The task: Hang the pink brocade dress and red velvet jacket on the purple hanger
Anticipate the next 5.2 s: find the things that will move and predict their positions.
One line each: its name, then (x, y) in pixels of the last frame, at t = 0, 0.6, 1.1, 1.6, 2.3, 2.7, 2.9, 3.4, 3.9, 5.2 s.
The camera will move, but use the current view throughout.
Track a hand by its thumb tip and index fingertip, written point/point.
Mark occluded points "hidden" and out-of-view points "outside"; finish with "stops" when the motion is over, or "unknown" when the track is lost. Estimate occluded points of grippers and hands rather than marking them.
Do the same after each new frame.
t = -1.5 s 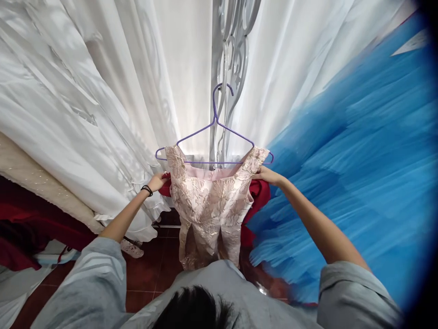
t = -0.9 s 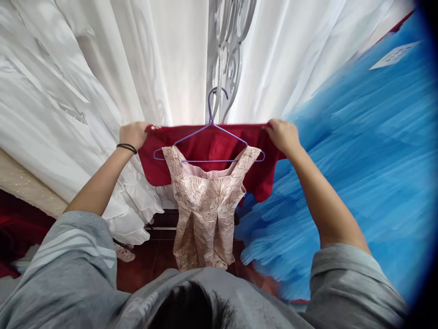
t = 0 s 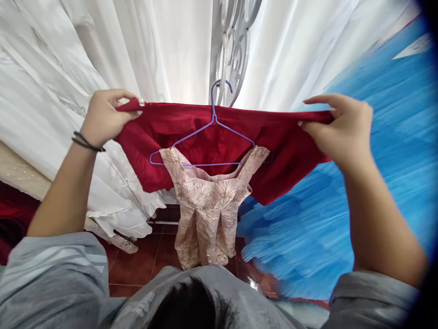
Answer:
red velvet jacket: (215, 142) (213, 165) (211, 163) (213, 169) (219, 172) (218, 167) (217, 166) (218, 171) (216, 168) (210, 167)
left hand: (145, 117)/(144, 109) (206, 179)/(201, 180) (224, 165)/(222, 160) (209, 159)/(216, 152) (211, 149)/(210, 148) (212, 155)/(212, 152) (212, 158)/(213, 155) (215, 144)/(218, 148) (192, 179)/(189, 179) (174, 131)/(172, 136)
right hand: (297, 127)/(296, 107) (218, 174)/(218, 169) (230, 189)/(239, 170) (235, 192)/(235, 195) (176, 191)/(177, 178) (214, 169)/(210, 169) (221, 176)/(221, 179) (202, 161)/(201, 163) (209, 169)/(201, 161) (248, 128)/(246, 132)

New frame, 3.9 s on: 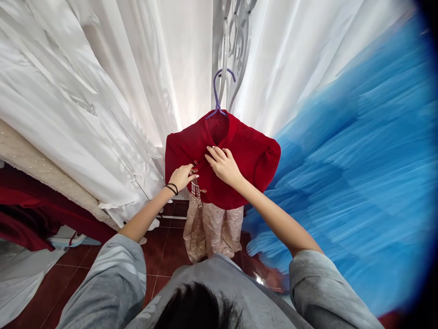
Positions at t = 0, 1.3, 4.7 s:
pink brocade dress: (212, 230) (212, 230) (207, 200)
left hand: (197, 174)/(193, 173) (178, 127)/(176, 132) (167, 144)/(164, 143)
right hand: (213, 163)/(205, 156) (253, 121)/(250, 125) (241, 174)/(242, 169)

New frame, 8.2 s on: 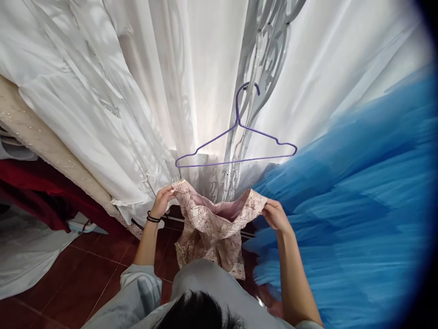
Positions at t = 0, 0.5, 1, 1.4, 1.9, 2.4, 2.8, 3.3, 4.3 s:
pink brocade dress: (212, 233) (202, 226) (205, 215) (227, 213) (244, 211) (235, 211) (225, 211) (226, 207) (232, 211)
left hand: (174, 191)/(178, 187) (166, 174)/(163, 174) (185, 160)/(182, 161) (185, 161)/(179, 159) (181, 157)/(177, 155) (180, 156)/(177, 156) (184, 155)/(181, 153) (188, 138)/(183, 139) (189, 137)/(186, 139)
right hand: (258, 206)/(255, 201) (244, 208)/(245, 202) (258, 202)/(260, 196) (283, 190)/(285, 184) (303, 165)/(303, 163) (276, 155)/(283, 160) (280, 160)/(278, 152) (267, 156)/(268, 164) (273, 160)/(272, 155)

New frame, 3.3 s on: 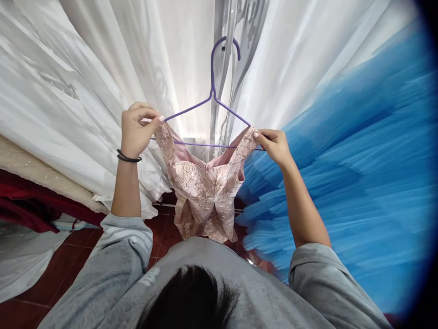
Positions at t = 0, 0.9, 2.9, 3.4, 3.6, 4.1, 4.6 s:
red velvet jacket: hidden hidden (201, 234) (208, 215) (218, 213) (221, 202) (217, 197)
left hand: (162, 120)/(157, 122) (164, 120)/(162, 122) (198, 227)/(199, 212) (198, 209)/(199, 199) (198, 208)/(199, 199) (168, 201)/(173, 197) (142, 166)/(140, 169)
right hand: (251, 134)/(252, 143) (256, 137)/(256, 133) (203, 225)/(203, 223) (214, 195)/(210, 192) (227, 188)/(223, 184) (280, 170)/(266, 153) (298, 162)/(294, 164)

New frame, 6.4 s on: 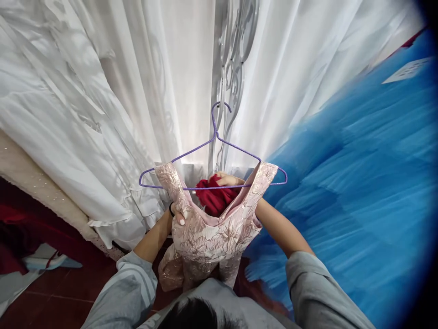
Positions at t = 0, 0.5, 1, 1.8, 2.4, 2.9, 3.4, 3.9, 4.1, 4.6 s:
red velvet jacket: (216, 194) (198, 185) (206, 181) (217, 162) (212, 165) (218, 181) (217, 175) (215, 181) (213, 184) (203, 185)
right hand: (210, 185)/(216, 187) (196, 174)/(201, 174) (213, 164)/(215, 165) (286, 148)/(289, 149) (282, 163)/(281, 156) (241, 163)/(243, 148) (226, 178)/(234, 160) (227, 168)/(225, 152) (206, 182)/(209, 173) (199, 155)/(199, 159)

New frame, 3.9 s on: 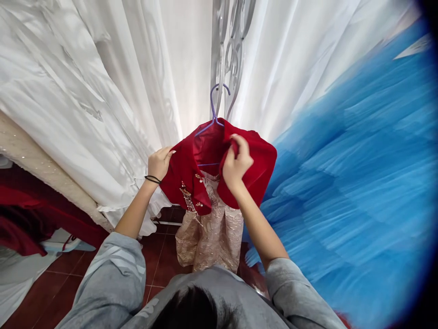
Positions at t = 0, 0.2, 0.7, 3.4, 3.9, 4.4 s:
red velvet jacket: (216, 164) (214, 167) (204, 166) (215, 164) (214, 165) (214, 168)
left hand: (174, 149)/(176, 150) (174, 149)/(170, 161) (165, 132)/(153, 146) unknown
right hand: (227, 152)/(225, 137) (207, 168)/(210, 159) (199, 140)/(200, 144) (259, 175)/(253, 168) (236, 143)/(237, 154) (211, 153)/(221, 143)

